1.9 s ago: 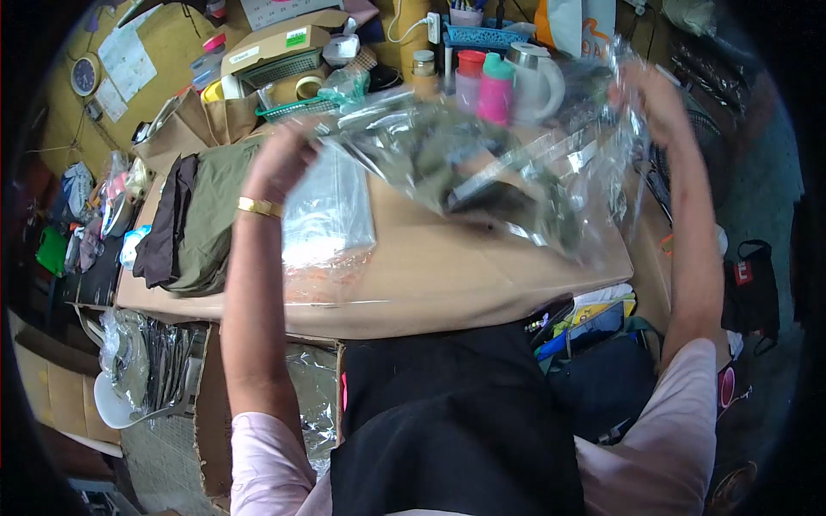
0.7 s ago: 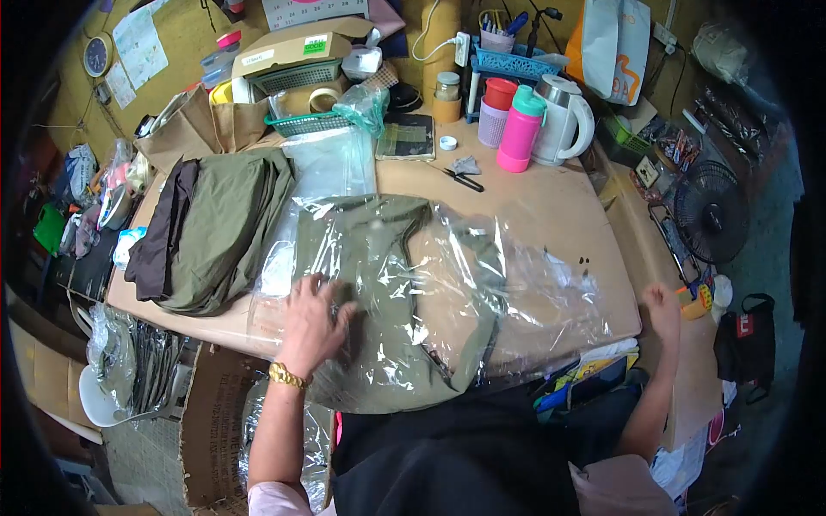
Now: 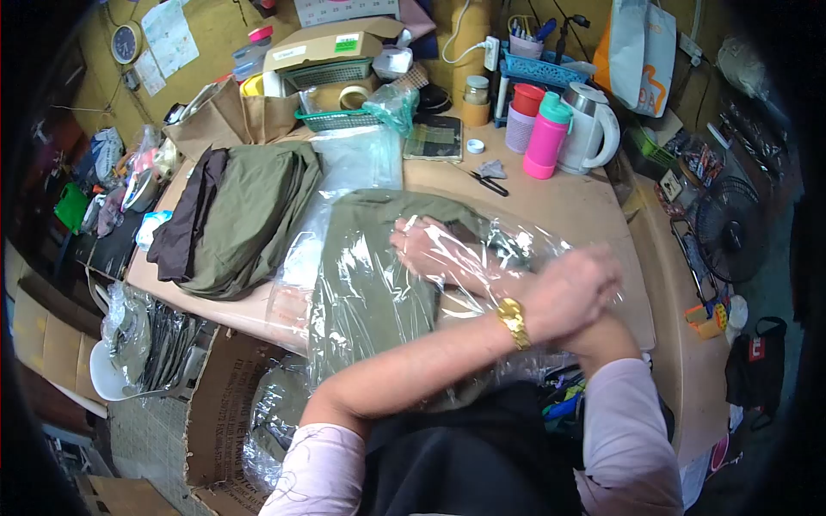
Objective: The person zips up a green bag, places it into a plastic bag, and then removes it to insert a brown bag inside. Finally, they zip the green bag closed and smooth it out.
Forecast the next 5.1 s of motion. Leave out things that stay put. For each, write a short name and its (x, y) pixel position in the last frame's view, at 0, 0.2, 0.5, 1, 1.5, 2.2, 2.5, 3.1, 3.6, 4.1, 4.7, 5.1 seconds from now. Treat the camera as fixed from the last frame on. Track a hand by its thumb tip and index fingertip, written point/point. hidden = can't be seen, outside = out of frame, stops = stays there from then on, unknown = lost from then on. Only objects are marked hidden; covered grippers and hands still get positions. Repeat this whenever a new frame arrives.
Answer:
olive green shoulder bag: (385, 290) (379, 295) (395, 302) (367, 286) (390, 291) (385, 287) (385, 289) (385, 288) (374, 284) (352, 275) (368, 306) (379, 318)
clear plastic bag: (445, 294) (430, 290) (445, 300) (434, 286) (441, 291) (441, 281) (442, 280) (434, 282) (428, 270) (413, 241) (440, 316) (424, 307)
left hand: (609, 289)/(612, 277) (558, 279)/(571, 241) (357, 196)/(340, 191) (308, 194)/(288, 175) (396, 269)/(373, 234) stops
right hand: (401, 267)/(399, 254) (384, 254)/(379, 216) (385, 257)/(379, 222) (560, 226)/(562, 204) (601, 333)/(603, 329) (566, 207)/(580, 203) (590, 199)/(592, 205) (561, 242)/(577, 255) unknown

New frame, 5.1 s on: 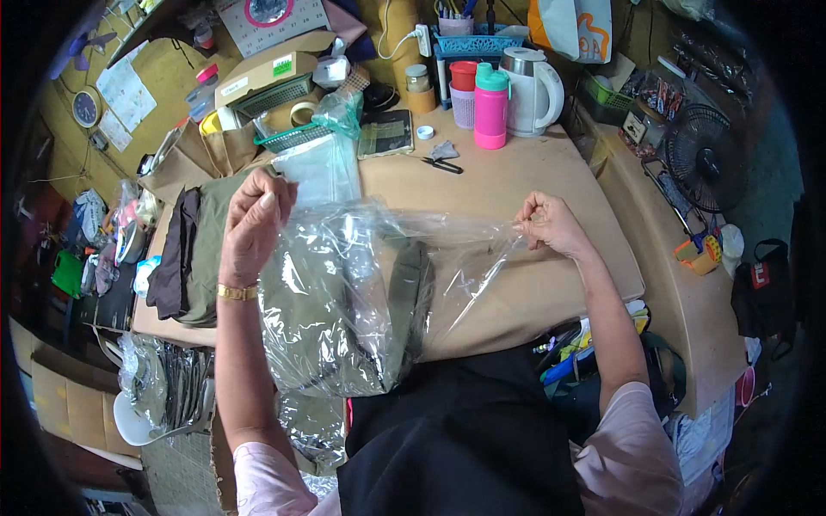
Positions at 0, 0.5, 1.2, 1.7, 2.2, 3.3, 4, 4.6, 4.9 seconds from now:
olive green shoulder bag: (333, 307) (327, 310) (323, 321) (329, 321) (320, 321) (323, 312) stops
clear plastic bag: (372, 290) (366, 293) (340, 292) (357, 292) (342, 292) (347, 309) (348, 305) (338, 305) (341, 304)
left hand: (266, 194)/(268, 200) (267, 235)/(243, 216) (216, 189)/(214, 190) (242, 220)/(229, 217) (192, 176)/(206, 168) (406, 277)/(424, 258) (418, 308)/(410, 303) (431, 293)/(425, 275) (419, 287)/(416, 282)
right hand: (518, 225)/(526, 217) (531, 246)/(530, 238) (506, 233)/(502, 213) (513, 232)/(534, 219) (553, 183)/(545, 187) (427, 225)/(416, 224) (441, 260)/(441, 243) (431, 272)/(424, 268) (443, 294)/(443, 283)

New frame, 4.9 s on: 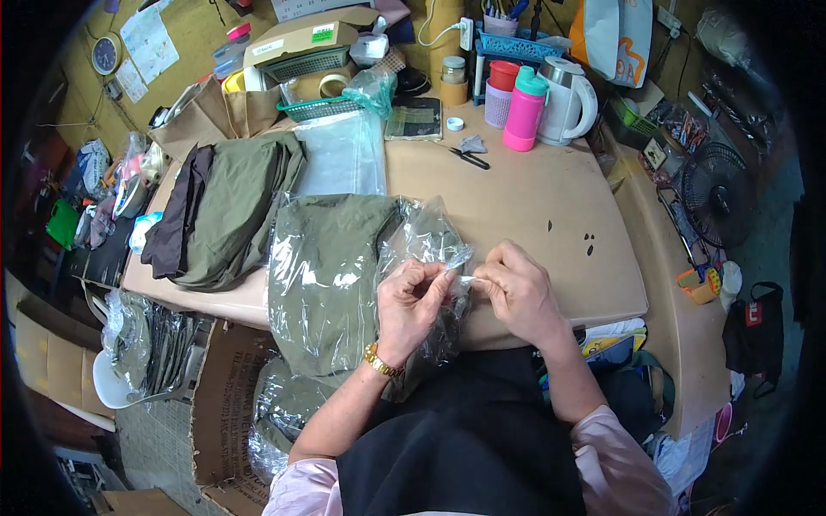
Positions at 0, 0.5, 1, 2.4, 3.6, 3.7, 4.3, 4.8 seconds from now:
olive green shoulder bag: (341, 284) (341, 282) (344, 283) (349, 281) (399, 267) (401, 255) (400, 265) (399, 265)
clear plastic bag: (366, 281) (366, 280) (370, 282) (378, 279) (439, 248) (462, 239) (446, 273) (443, 264)
left hand: (450, 273)/(447, 269) (456, 282)/(457, 273) (462, 292)/(457, 274) (462, 275)/(461, 274) (369, 334)/(363, 327) (349, 319)/(346, 313) (410, 269)/(389, 236) unknown
right hand: (476, 284)/(477, 272) (466, 272)/(470, 262) (475, 282)/(478, 284) (476, 271)/(474, 280) (554, 171)/(548, 163) (605, 182)/(604, 175) (537, 207)/(532, 205) (597, 178)/(598, 178)

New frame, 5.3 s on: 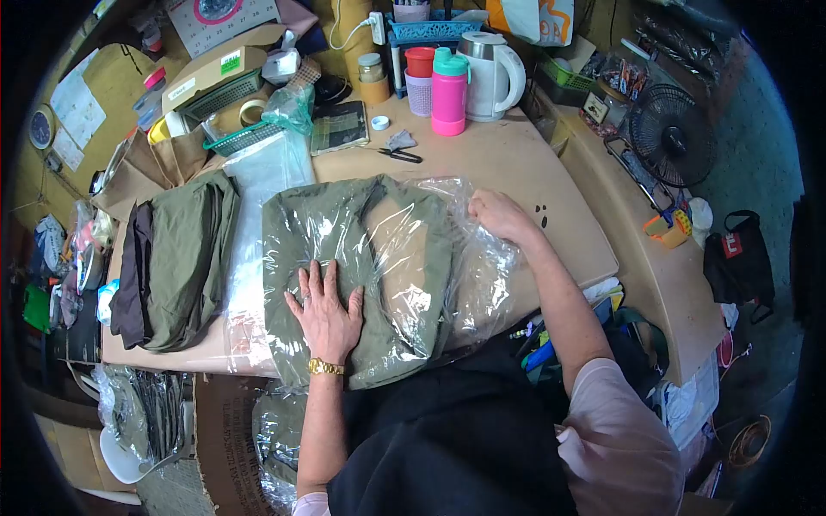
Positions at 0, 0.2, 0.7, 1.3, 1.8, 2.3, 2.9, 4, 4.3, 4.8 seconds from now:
olive green shoulder bag: (345, 285) (345, 285) (343, 283) (342, 283) (341, 284) (345, 283) (341, 286) (403, 302) (405, 290) (264, 449)
clear plastic bag: (387, 277) (388, 278) (387, 267) (384, 270) (407, 272) (394, 269) (396, 275) (338, 319) (342, 319) (259, 473)
right hand: (477, 212)/(477, 207) (483, 208)/(482, 193) (534, 139)/(537, 140) (488, 220)/(483, 222) (580, 194)/(586, 191) (561, 152)/(564, 156) (568, 209)/(573, 205) (381, 262)/(374, 219) (469, 258)/(483, 244) (239, 418)/(235, 420)

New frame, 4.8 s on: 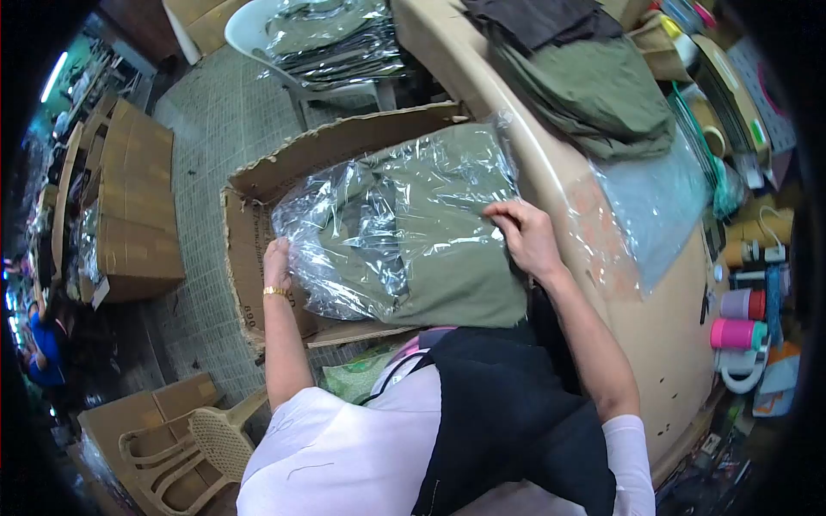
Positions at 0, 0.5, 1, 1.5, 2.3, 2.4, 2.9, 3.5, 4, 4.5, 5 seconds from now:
olive green shoulder bag: (432, 232) (391, 232) (449, 234) stops
clear plastic bag: (394, 232) (359, 238) (414, 245) stops
green bag with brown lining: (574, 71) (574, 71) (574, 71) (590, 69) (629, 307) (630, 310) (621, 319) (614, 316) (617, 322) stops
black thread snips: (705, 306) (705, 306) (705, 306) (704, 299) (657, 369) (658, 374) (679, 293) (673, 309) (681, 313) (671, 316) (675, 322)
left hand: (292, 234)/(297, 233) (355, 252)/(344, 238) (547, 131)/(556, 117) (625, 37)/(614, 56) (625, 388)/(658, 364) (625, 371)/(651, 354) (591, 410)/(617, 392) (668, 300)/(668, 291) (673, 295)/(671, 291) (667, 300)/(670, 290) (664, 298)/(671, 284)
right hand: (503, 215)/(495, 208) (462, 257)/(458, 240) (540, 260)/(534, 241) (707, 302)/(711, 306) (668, 373)/(679, 359) (668, 376)/(677, 362) (684, 284)/(681, 291) (677, 300)/(673, 305) (687, 300)/(686, 304) (673, 303)/(679, 301) (677, 314)/(680, 310)

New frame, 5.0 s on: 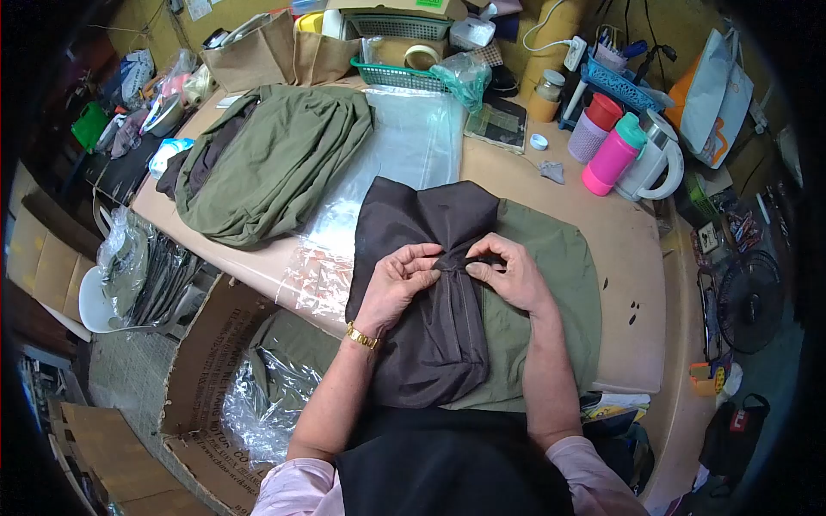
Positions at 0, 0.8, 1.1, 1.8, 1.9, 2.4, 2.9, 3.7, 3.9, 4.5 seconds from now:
green bag with brown lining: (467, 299) (467, 303) (472, 299) (500, 347) (499, 351) (490, 353) (501, 362) (508, 359) (508, 357) (492, 351)
black thread snips: (492, 262) (487, 263) (492, 246) (501, 315) (487, 340) (499, 357) (506, 361) (477, 386) (475, 379) (566, 263)
left hand: (436, 271)/(438, 247) (435, 269)/(435, 245) (386, 201)/(361, 183) (432, 319)/(432, 302) (423, 317)/(429, 309) (433, 342)/(428, 301) (423, 322)/(439, 330) (444, 328)/(445, 349) (441, 328)/(443, 348) (394, 316)/(368, 273)
right hand: (465, 267)/(473, 254) (458, 262)/(467, 252) (470, 236)/(484, 231) (449, 305)/(451, 290) (447, 319)/(456, 309) (460, 331)/(474, 326) (481, 345)/(504, 309) (480, 354)/(486, 346) (478, 350)/(483, 345) (533, 231)/(528, 227)

